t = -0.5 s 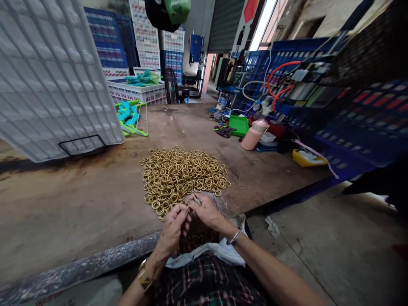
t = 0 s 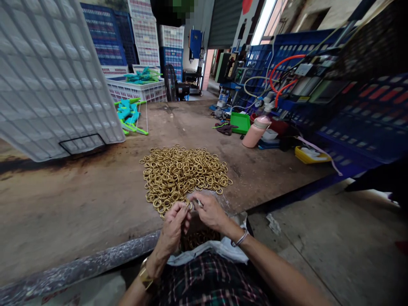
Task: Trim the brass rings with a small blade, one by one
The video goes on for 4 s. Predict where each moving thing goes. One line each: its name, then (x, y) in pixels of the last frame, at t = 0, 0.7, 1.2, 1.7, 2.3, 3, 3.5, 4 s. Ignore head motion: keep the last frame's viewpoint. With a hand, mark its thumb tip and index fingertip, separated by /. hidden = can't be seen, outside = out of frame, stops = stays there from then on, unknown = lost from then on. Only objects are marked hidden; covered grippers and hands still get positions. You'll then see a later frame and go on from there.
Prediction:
small trimming blade: (195, 203) (192, 209) (191, 209) (195, 186) (202, 186) (202, 198) (201, 199) (194, 208)
brass ring: (190, 206) (187, 206) (188, 207) (182, 228) hidden hidden hidden hidden
brass ring: hidden hidden hidden hidden (196, 192) (192, 205) stops

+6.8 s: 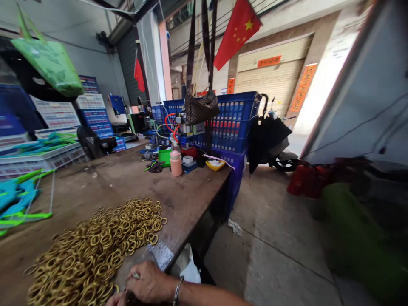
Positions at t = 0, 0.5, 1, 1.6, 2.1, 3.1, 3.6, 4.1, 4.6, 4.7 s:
small trimming blade: (136, 275) (133, 285) (135, 283) outside outside (128, 301) (118, 284) (128, 283) (127, 281) (124, 289)
brass ring: hidden hidden hidden hidden hidden hidden hidden (114, 300) outside outside
right hand: (130, 286)/(124, 294) (132, 291)/(127, 297) (129, 286)/(127, 293) outside outside (135, 297)/(131, 298) (120, 287)/(118, 281) (119, 290)/(116, 294) (113, 291)/outside (110, 299)/outside

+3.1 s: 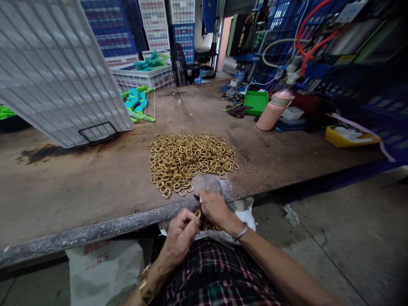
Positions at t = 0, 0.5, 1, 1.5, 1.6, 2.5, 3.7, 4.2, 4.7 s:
small trimming blade: (198, 198) (193, 184) (203, 190) (204, 189) (201, 192) (197, 199) (193, 179) (210, 175) (205, 183)
handful of brass rings: hidden (180, 224) (182, 214) hidden hidden hidden (182, 220) (184, 210) hidden
left hand: (198, 217)/(196, 227) (184, 206)/(186, 205) (184, 193)/(186, 197) (188, 197)/(189, 201) (191, 198)/(191, 201) (189, 197)/(190, 205) (187, 203)/(189, 202) (189, 195)/(190, 200) (194, 195)/(195, 190)
right hand: (204, 200)/(200, 198) (194, 187)/(193, 183) (196, 189)/(194, 190) (195, 188)/(195, 197) (193, 191)/(195, 203) (197, 201)/(193, 204) (193, 180)/(191, 177) (203, 174)/(200, 175) (198, 193)/(197, 189)

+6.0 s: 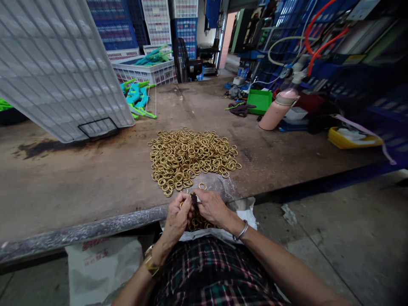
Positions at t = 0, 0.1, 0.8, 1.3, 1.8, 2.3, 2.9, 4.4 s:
small trimming blade: (196, 198) (196, 199) (205, 187) (204, 189) (205, 190) (202, 192) (196, 202) (206, 180)
brass ring: (202, 186) (202, 186) (201, 186) (198, 193) (194, 198) (192, 197) (190, 199) hidden
handful of brass rings: hidden hidden (185, 219) (184, 215) hidden hidden hidden (180, 205)
left hand: (193, 196)/(191, 203) (193, 197)/(191, 204) (188, 199)/(190, 205) (187, 196)/(186, 203) (192, 199)/(194, 202) (191, 198)/(193, 205) (189, 199)/(189, 204) (183, 186)/(184, 187)
right hand: (200, 202)/(194, 201) (200, 202)/(194, 201) (203, 189)/(204, 184) (202, 192)/(199, 191) (195, 193)/(196, 198) (193, 192)/(195, 202) (199, 204)/(193, 203) (199, 183)/(200, 187)

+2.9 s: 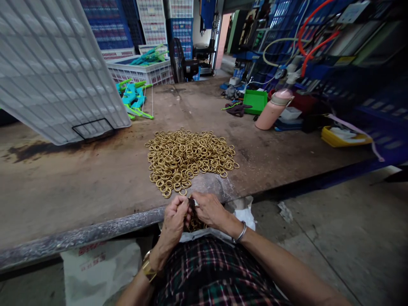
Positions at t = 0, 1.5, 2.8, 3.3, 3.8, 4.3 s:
small trimming blade: (194, 203) (205, 181) (197, 194) (195, 195) (194, 195) (199, 184)
brass ring: hidden (194, 185) (191, 191) (191, 193) (191, 192) (210, 218)
left hand: (188, 200)/(188, 205) (182, 187)/(183, 188) (191, 192)/(191, 198) (191, 193)/(190, 200) (191, 194)/(189, 201) (208, 218)/(208, 227)
right hand: (198, 205)/(191, 203) (197, 183)/(198, 187) (197, 196)/(193, 197) (197, 196)/(193, 195) (199, 198)/(192, 195) (202, 186)/(199, 183)

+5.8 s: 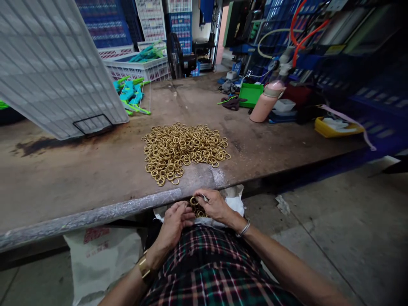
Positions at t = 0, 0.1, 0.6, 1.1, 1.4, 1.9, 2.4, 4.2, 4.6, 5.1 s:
small trimming blade: (205, 198) (204, 200) (200, 192) (198, 188) (192, 194) (192, 197) (183, 170) (191, 176) (189, 179) (186, 187)
brass ring: (194, 201) (192, 202) (190, 195) (188, 189) (187, 191) (186, 193) (183, 197) hidden hidden hidden
left hand: (187, 202)/(188, 203) (189, 201)/(190, 203) (190, 196)/(190, 200) (185, 191)/(186, 197) (185, 191)/(186, 198) (186, 195)/(187, 204) (180, 192)/(183, 195) unknown
right hand: (198, 198)/(193, 198) (196, 199)/(191, 200) (192, 191)/(193, 198) (192, 187)/(189, 189) (194, 197)/(189, 198) (195, 197)/(191, 195) (180, 171)/(183, 169) (182, 181)/(182, 182) (181, 180)/(181, 185) (187, 188)/(184, 190)

